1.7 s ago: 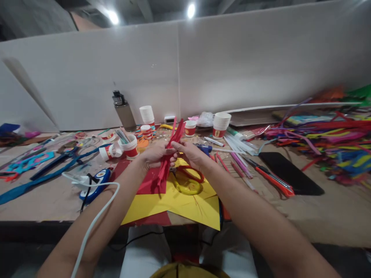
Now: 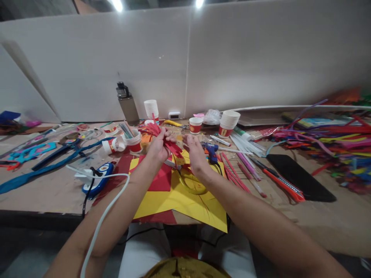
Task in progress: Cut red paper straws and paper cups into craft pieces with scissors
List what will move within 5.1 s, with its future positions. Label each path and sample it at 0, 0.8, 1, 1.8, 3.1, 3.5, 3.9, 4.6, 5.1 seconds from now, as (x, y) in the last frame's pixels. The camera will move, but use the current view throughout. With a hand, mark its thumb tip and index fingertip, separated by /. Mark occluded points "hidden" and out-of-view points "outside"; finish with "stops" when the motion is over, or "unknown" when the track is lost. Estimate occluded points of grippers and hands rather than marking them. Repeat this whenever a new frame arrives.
large bundle of red paper strips: (163, 139) (157, 138) (158, 139) (181, 151) (178, 152) (179, 154) (180, 155) (181, 160) (173, 156)
left hand: (165, 126)/(166, 130) (154, 121)/(158, 129) (157, 122)/(160, 129) (190, 153)/(186, 157) (185, 143)/(191, 146) (183, 142)/(192, 143) (190, 150)/(192, 155) (191, 155)/(190, 160) (183, 143)/(183, 146)
right hand: (187, 136)/(183, 140) (168, 159)/(171, 164) (168, 160)/(172, 164) (178, 142)/(177, 148) (183, 138)/(185, 143) (185, 139)/(190, 142) (195, 126)/(194, 125) (195, 126)/(188, 131) (219, 112)/(218, 117)

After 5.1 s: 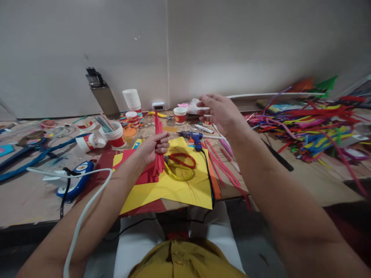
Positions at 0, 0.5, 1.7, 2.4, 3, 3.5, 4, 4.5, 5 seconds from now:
large bundle of red paper strips: (159, 147) (161, 148) (160, 145) (159, 144) (160, 144) (161, 144) (150, 137) (145, 137) (153, 139)
small bunch of red paper strips: (223, 170) (225, 171) (220, 159) (179, 120) (183, 121) (186, 120) (187, 120) (187, 122) (178, 127)
left hand: (168, 133)/(168, 136) (168, 138)/(170, 137) (171, 135)/(173, 137) (175, 137)/(172, 141) (173, 139)/(170, 141) (174, 138)/(173, 143) (159, 125)/(158, 128) (156, 124)/(152, 127) (168, 129)/(163, 130)
right hand: (201, 98)/(200, 103) (211, 149)/(218, 151) (210, 145)/(213, 144) (178, 119)/(182, 123) (182, 119)/(184, 121) (183, 117)/(188, 122) (183, 119)/(186, 121) (184, 118)/(187, 121) (173, 126)/(176, 130)

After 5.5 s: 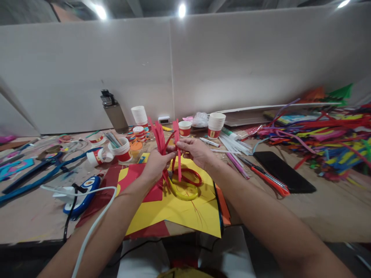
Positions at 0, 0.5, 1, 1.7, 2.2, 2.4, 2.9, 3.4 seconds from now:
large bundle of red paper strips: (162, 154) (163, 158) (163, 159) (158, 154) (156, 151) (162, 151) (160, 151) (155, 148)
small bunch of red paper strips: (178, 147) (178, 148) (177, 148) (172, 158) (181, 148) (180, 149) (181, 145) (173, 158)
left hand: (180, 152)/(174, 151) (178, 149)/(173, 153) (178, 151)/(176, 154) (173, 145)/(167, 151) (172, 144)/(167, 149) (179, 149)/(174, 151) (176, 145)/(172, 152) (170, 139)/(160, 150)
right hand: (176, 144)/(177, 146) (174, 146)/(176, 148) (175, 144)/(176, 148) (169, 154)/(171, 159) (177, 142)/(178, 145) (178, 141)/(178, 143) (177, 141)/(180, 145) (169, 155)/(171, 159)

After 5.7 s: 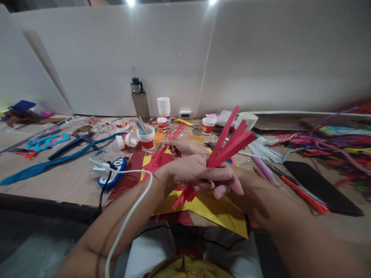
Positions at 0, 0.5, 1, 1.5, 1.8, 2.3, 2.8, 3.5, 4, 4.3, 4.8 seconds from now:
large bundle of red paper strips: (210, 164) (198, 155) (187, 144) (201, 154) (204, 152) (202, 154) (205, 155) (201, 152) (203, 154) (200, 154) (201, 151)
left hand: (236, 172)/(239, 192) (219, 154)/(226, 169) (199, 131)/(202, 141) (213, 151)/(214, 159) (212, 150)/(210, 158) (213, 151)/(213, 160) (217, 155)/(215, 164) (211, 149)/(211, 157) (212, 150)/(211, 158) (210, 149)/(208, 155) (209, 146)/(209, 156)

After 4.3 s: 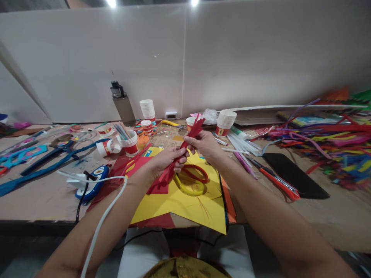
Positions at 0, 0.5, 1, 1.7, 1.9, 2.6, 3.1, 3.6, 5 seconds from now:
large bundle of red paper strips: (179, 154) (179, 152) (182, 159) (178, 156) (179, 153) (184, 159) (184, 160) (185, 161) (169, 158)
left hand: (188, 149)/(187, 155) (187, 147)/(188, 155) (192, 153)/(190, 162) (188, 147)/(187, 156) (189, 146)/(187, 153) (195, 154)/(194, 164) (195, 155)/(195, 165) (197, 157)/(195, 166) (180, 142)/(186, 152)
right hand: (183, 137)/(185, 139) (185, 134)/(183, 139) (202, 120)/(195, 117) (202, 122)/(199, 123) (189, 132)/(191, 134) (206, 120)/(194, 118) (197, 127)/(196, 129) (199, 126)/(198, 130) (186, 152)/(183, 157)

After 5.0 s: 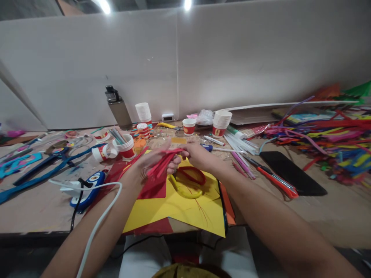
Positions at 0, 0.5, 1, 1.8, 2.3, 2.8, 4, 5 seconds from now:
large bundle of red paper strips: (165, 161) (187, 134) (179, 136) (184, 139) (183, 141) (184, 139) (159, 139) (159, 140)
left hand: (175, 144)/(182, 154) (190, 147)/(190, 141) (189, 132)/(191, 139) (197, 133)/(194, 140) (193, 134)/(190, 141) (195, 135)/(191, 142) (153, 122)/(158, 132) (148, 125)/(155, 132)
right hand: (182, 154)/(180, 159) (185, 142)/(187, 145) (176, 148)/(177, 150) (176, 149)/(180, 150) (174, 148)/(176, 147) (175, 146)/(176, 146) (181, 146)/(185, 152) (181, 146)/(183, 147)

